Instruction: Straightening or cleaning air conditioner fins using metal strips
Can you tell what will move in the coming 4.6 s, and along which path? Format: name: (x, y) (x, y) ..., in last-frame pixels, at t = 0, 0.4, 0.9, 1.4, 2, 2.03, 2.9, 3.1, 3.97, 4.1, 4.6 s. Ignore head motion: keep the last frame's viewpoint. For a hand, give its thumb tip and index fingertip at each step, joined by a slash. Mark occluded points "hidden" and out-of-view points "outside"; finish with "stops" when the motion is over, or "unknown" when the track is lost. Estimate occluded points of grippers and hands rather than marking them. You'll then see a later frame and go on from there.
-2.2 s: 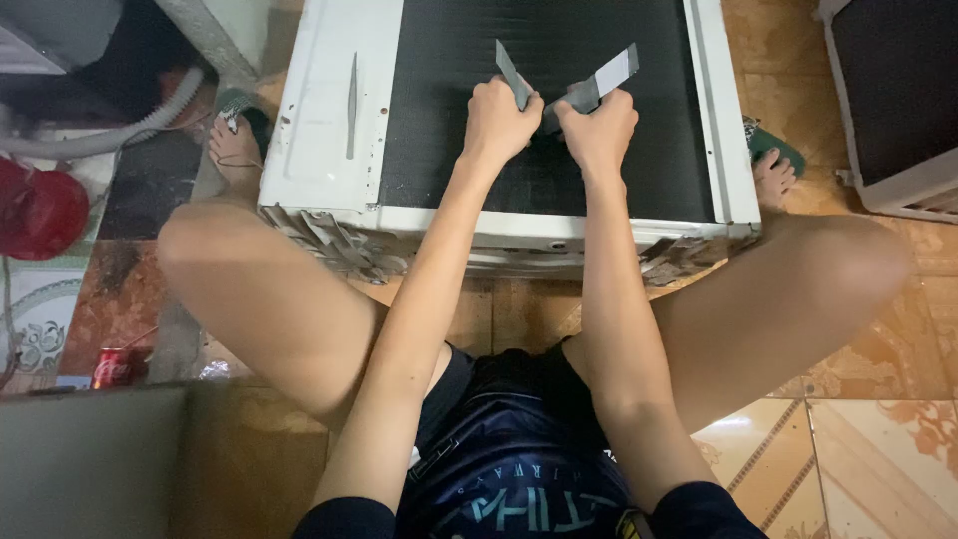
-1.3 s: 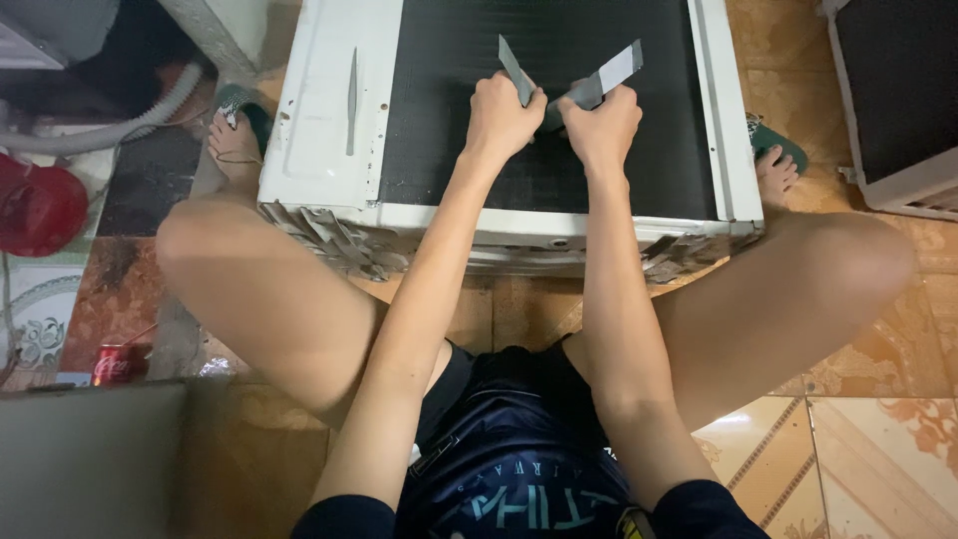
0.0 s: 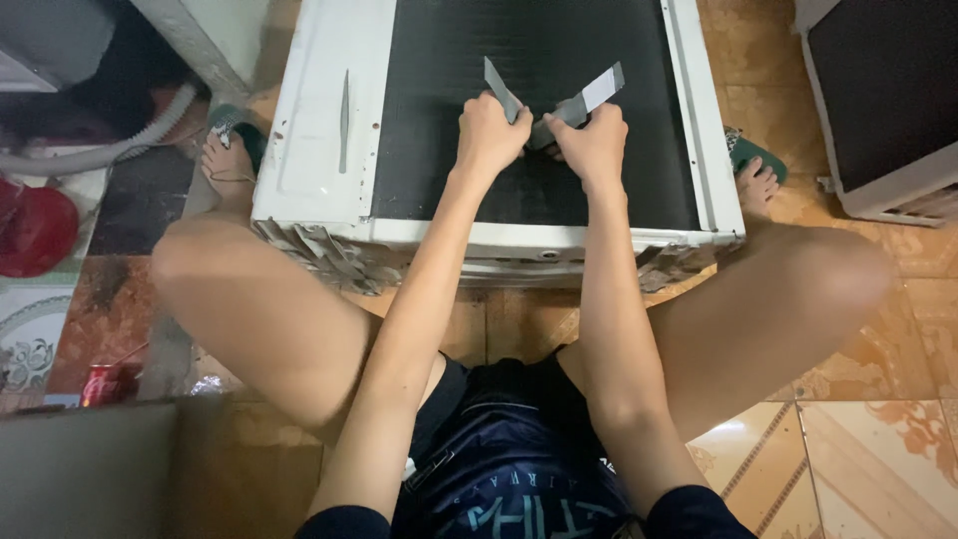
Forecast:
metal strip with white label: (579, 105) (587, 107) (580, 105) (581, 103) (583, 104) (581, 104) (607, 94) (612, 93) (592, 103) stops
left hand: (524, 114)/(518, 121) (522, 111)/(517, 115) (523, 113)/(517, 119) (523, 113)/(519, 117) (525, 115)/(521, 120) (526, 114)/(521, 119) (529, 105)/(515, 83) (528, 105)/(517, 87) (526, 119)/(522, 108) stops
right hand: (552, 121)/(570, 124) (559, 120)/(568, 111) (553, 119)/(564, 112) (554, 118)/(564, 110) (557, 118)/(567, 112) (557, 119)/(566, 112) (576, 117)/(599, 85) (587, 112)/(607, 98) (581, 116)/(582, 115) stops

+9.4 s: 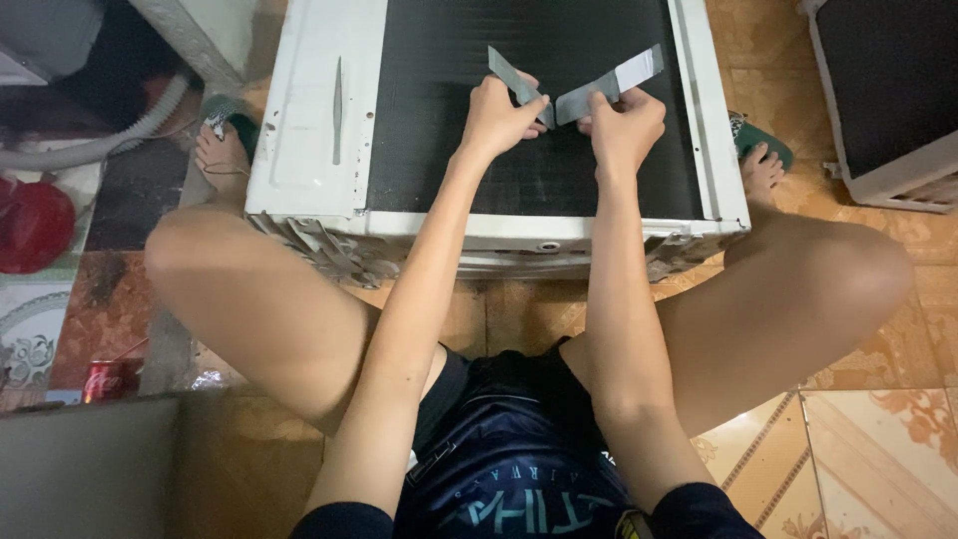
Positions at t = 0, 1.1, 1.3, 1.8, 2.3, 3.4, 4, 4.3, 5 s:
plain gray metal strip: (518, 84) (518, 85) (519, 85) (529, 85) (534, 86) stops
left hand: (544, 103)/(535, 88) (546, 104)/(536, 90) (547, 105)/(537, 91) (553, 104)/(544, 88) (554, 107)/(547, 86) (560, 106)/(548, 87) stops

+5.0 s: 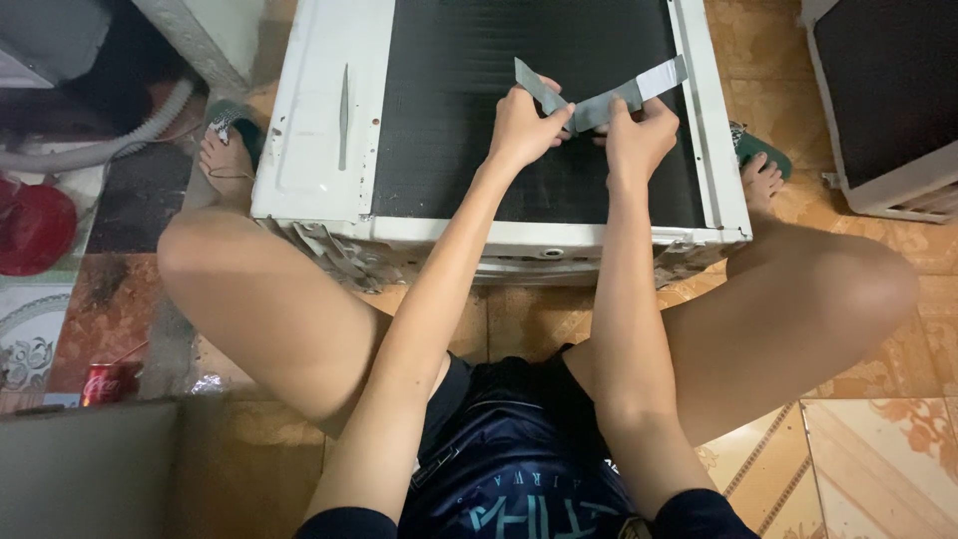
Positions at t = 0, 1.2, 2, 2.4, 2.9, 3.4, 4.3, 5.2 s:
right hand: (618, 101)/(617, 103) (621, 109)/(632, 93) (608, 108)/(616, 103) (607, 109)/(614, 104) (600, 107)/(612, 103) (603, 111)/(614, 108) (601, 112)/(611, 106) (597, 117)/(605, 111)

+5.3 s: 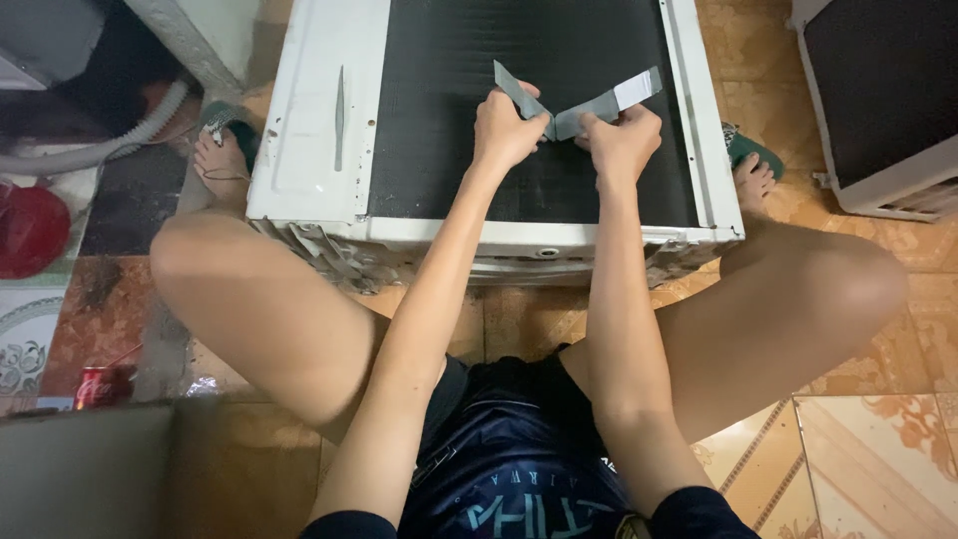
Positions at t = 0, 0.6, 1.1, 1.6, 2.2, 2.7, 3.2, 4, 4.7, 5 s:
plain gray metal strip: (522, 97) (491, 87) (481, 81) (482, 75) (478, 85) (477, 87) stops
metal strip with white label: (608, 103) (606, 96) (578, 82) (577, 79) (567, 87) (563, 88) (559, 98) stops
left hand: (541, 120)/(534, 99) (514, 105)/(501, 82) (502, 97)/(495, 104) (500, 87)/(481, 98) (493, 88)/(477, 102) (499, 90)/(479, 92) (506, 111)/(481, 115) (493, 110)/(486, 95) stops
right hand: (589, 118)/(597, 114) (588, 104)/(594, 103) (563, 86)/(570, 92) (555, 92)/(570, 85) (550, 98)/(564, 95) (541, 102)/(557, 100) (540, 113)/(559, 108) (550, 108)/(557, 103) stops

